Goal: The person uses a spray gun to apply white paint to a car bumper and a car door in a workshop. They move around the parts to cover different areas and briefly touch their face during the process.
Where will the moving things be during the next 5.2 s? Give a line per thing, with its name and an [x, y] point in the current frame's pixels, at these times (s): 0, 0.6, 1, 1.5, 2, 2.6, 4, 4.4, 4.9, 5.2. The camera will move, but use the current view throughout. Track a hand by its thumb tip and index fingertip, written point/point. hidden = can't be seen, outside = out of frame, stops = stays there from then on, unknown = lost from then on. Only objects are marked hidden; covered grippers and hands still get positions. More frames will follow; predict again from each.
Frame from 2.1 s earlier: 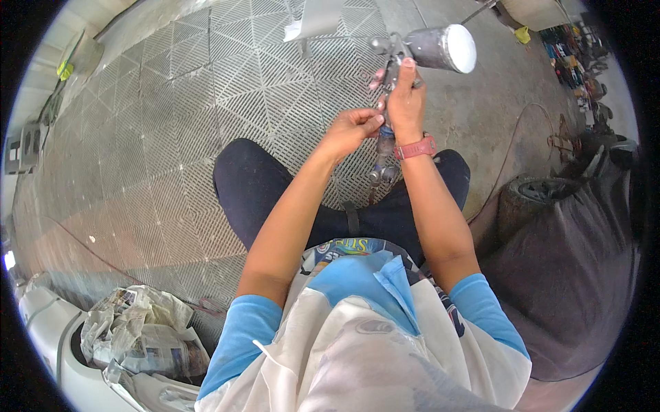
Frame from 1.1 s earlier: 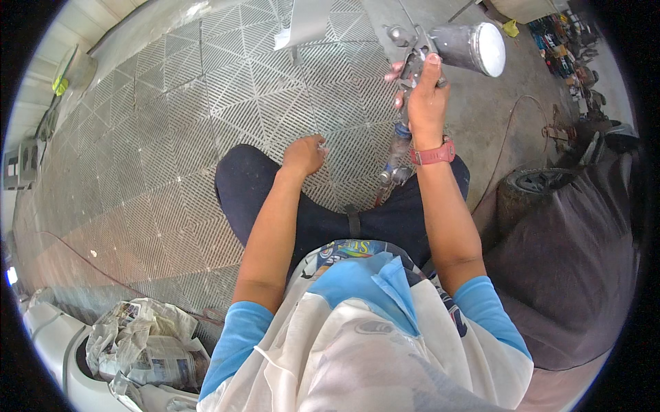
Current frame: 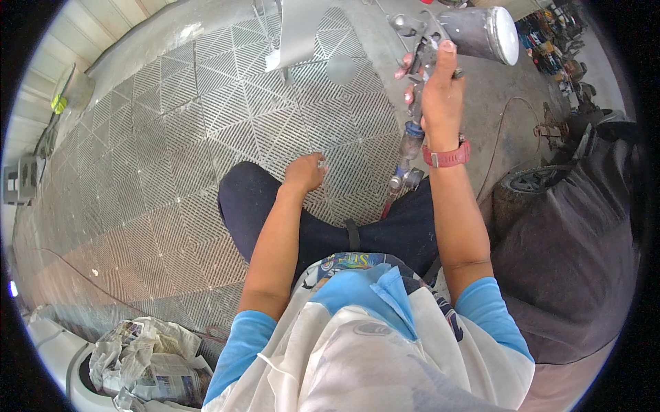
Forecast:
paint spray gun with white-lidded cup: [435, 43] [428, 19] [478, 25] outside [527, 29] [463, 21] outside outside [566, 15] [573, 21]
red air hose: [387, 209] [397, 206] [406, 203] [420, 206] [429, 181] [426, 168] [593, 140] [600, 122] [610, 173] [594, 173]
left hand: [325, 168]/[319, 158] [325, 168]/[319, 159] [327, 169]/[321, 160] [326, 171]/[321, 160] [325, 170]/[320, 161] [319, 179]/[314, 168] [368, 136]/[384, 134] [492, 82]/[497, 83] [540, 140]/[516, 131] [327, 298]/[312, 290]
right hand: [448, 40]/[410, 47] [449, 20]/[405, 23] [494, 26]/[456, 24] outside [541, 26]/[509, 20] [473, 27]/[442, 14] outside outside [570, 14]/[557, 26] unknown

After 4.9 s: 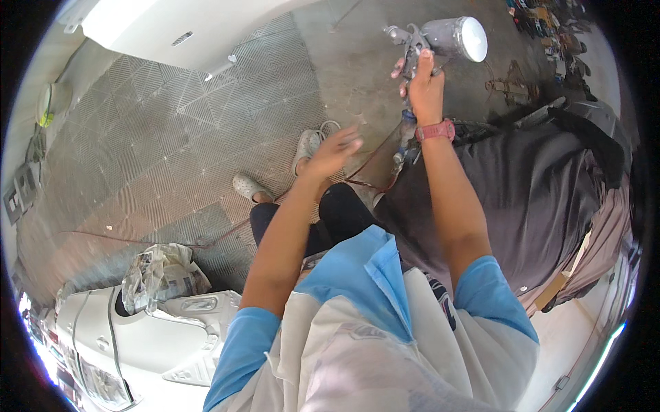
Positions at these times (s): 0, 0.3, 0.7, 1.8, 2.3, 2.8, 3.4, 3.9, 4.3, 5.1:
paint spray gun with white-lidded cup: [421, 47] [461, 38] [441, 28] [318, 35] [468, 19] [509, 19] [276, 20] [148, 71] outside outside
red air hose: [369, 186] [389, 175] [365, 184] [345, 227] [411, 183] [403, 151] [348, 217] [294, 240] [376, 212] [408, 158]
left hand: [355, 143]/[350, 130] [245, 212]/[242, 208] [175, 225]/[173, 215] unknown
right hand: [424, 48]/[401, 59] [468, 36]/[443, 44] [444, 28]/[417, 40] [309, 45]/[297, 64] [476, 21]/[451, 28] [509, 12]/[486, 14] [266, 36]/[262, 47] [138, 85]/[155, 98] outside/[360, 12] outside

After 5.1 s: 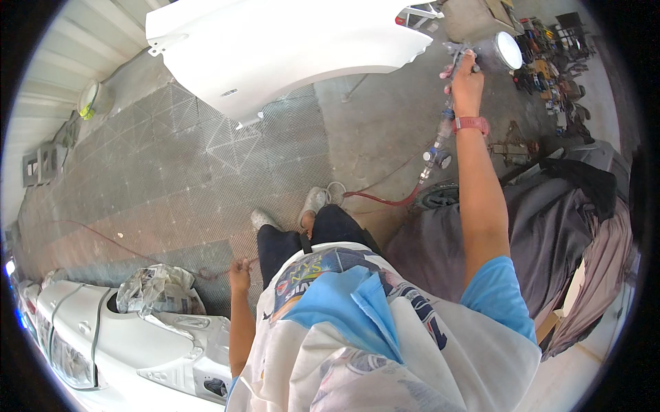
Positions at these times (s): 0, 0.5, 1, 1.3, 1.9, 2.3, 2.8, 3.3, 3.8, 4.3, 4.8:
paint spray gun with white-lidded cup: [468, 56] [283, 59] [180, 76] [303, 29] [465, 23] [492, 18] [393, 3] [185, 55] [248, 13] outside [158, 18]
red air hose: [384, 201] [335, 242] [285, 243] [329, 236] [419, 197] [426, 168] [380, 205] [268, 236] [320, 214] [350, 207] [328, 206]
left hand: [246, 260]/[246, 262] [238, 261]/[238, 263] [230, 275]/[231, 278] [231, 268]/[233, 272] [250, 258]/[251, 262] [256, 266]/[255, 269] [246, 242]/[245, 244] [243, 230]/[240, 222] [302, 241]/[307, 222] [311, 238]/[317, 223] [303, 242]/[312, 227]
right hand: [466, 50]/[447, 64] [273, 63]/[274, 88] [172, 73]/[186, 105] [288, 27]/[292, 61] [467, 15]/[451, 32] [489, 8]/[475, 23] outside/[374, 26] [169, 69]/[181, 85] [236, 17]/[238, 51] outside outside/[132, 4]

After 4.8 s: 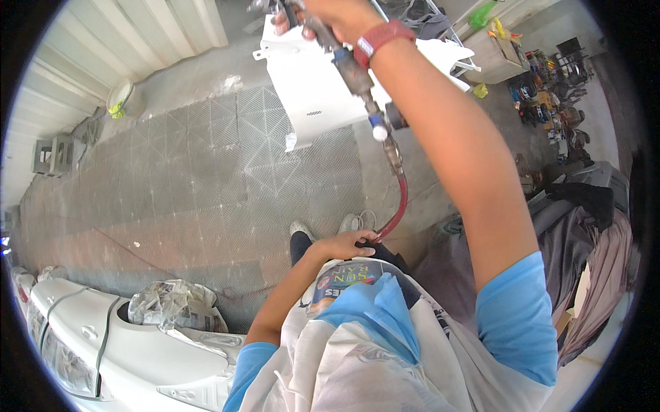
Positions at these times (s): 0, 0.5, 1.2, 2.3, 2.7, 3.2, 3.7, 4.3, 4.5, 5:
paint spray gun with white-lidded cup: [315, 26] [435, 36] [501, 55] [403, 177] [259, 197] [161, 154] [117, 143] [71, 136] [59, 139] [66, 128]
red air hose: [394, 221] [449, 212] [497, 186] [417, 255] [341, 254] [240, 182] [137, 205] [127, 233] [123, 253] [103, 248]
left hand: [373, 253]/[376, 241] [375, 240]/[375, 221] [316, 264]/[308, 265] [273, 258]/[267, 254] [223, 232]/[229, 224] [147, 156]/[171, 168] [115, 146]/[115, 152] [70, 128]/[73, 141] [59, 128]/[61, 142] [67, 118]/[68, 131]
right hand: outside outside/[427, 8] [504, 37]/[495, 48] [393, 195]/[394, 171] [244, 221]/[250, 199] [148, 183]/[160, 149] [103, 158]/[122, 145] [124, 222]/[128, 235] [118, 242]/[122, 252] [78, 246]/[84, 253]

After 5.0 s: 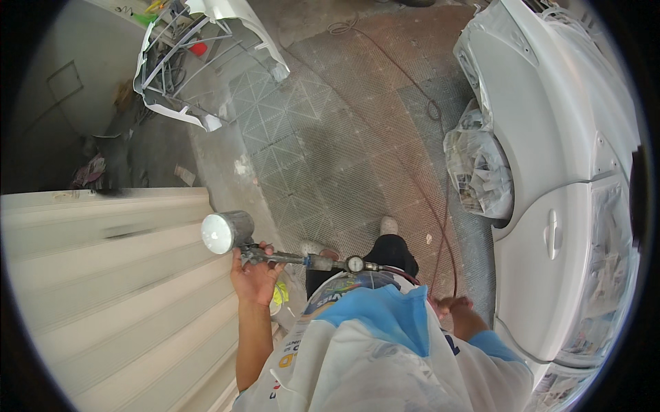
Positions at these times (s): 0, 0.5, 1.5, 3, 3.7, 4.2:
paint spray gun with white-lidded cup: [250, 249] [179, 240] [140, 134] [151, 146] [143, 146] [157, 134]
red air hose: [438, 263] [382, 254] [145, 91] [153, 112] [124, 143] [133, 144]
left hand: [234, 247]/[253, 243] [171, 236]/[185, 236] [125, 146]/[149, 138] [142, 109]/[145, 114] [124, 119]/[124, 117] [153, 130]/[156, 133]
right hand: [444, 310]/[452, 302] [376, 305]/[384, 304] [137, 149]/[140, 136] [152, 138]/[158, 141] [140, 141]/[149, 144] [153, 132]/[163, 133]

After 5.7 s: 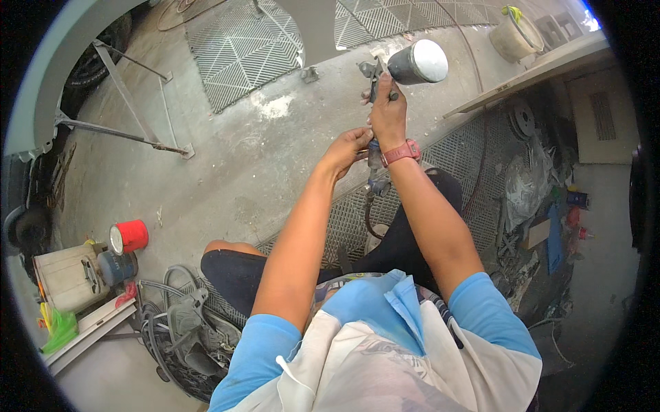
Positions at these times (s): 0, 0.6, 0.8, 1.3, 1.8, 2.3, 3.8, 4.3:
paint spray gun with white-lidded cup: [386, 76] [398, 55] [387, 52] [395, 42] [342, 46] [432, 12] outside outside
red air hose: [368, 221] [379, 212] [378, 217] [384, 220] [375, 236] [391, 215] [348, 263] [384, 197]
left hand: [371, 132]/[377, 132] [234, 215]/[224, 204] [239, 215]/[228, 209] [242, 211]/[231, 205] [244, 208]/[234, 200] [245, 206]/[234, 198] [246, 202]/[235, 196] [240, 208]/[230, 202]
right hand: [382, 73]/[368, 80] [398, 51]/[380, 64] [387, 50]/[369, 64] [396, 34]/[376, 57] [350, 35]/[328, 59] outside/[406, 21] outside/[254, 5] outside

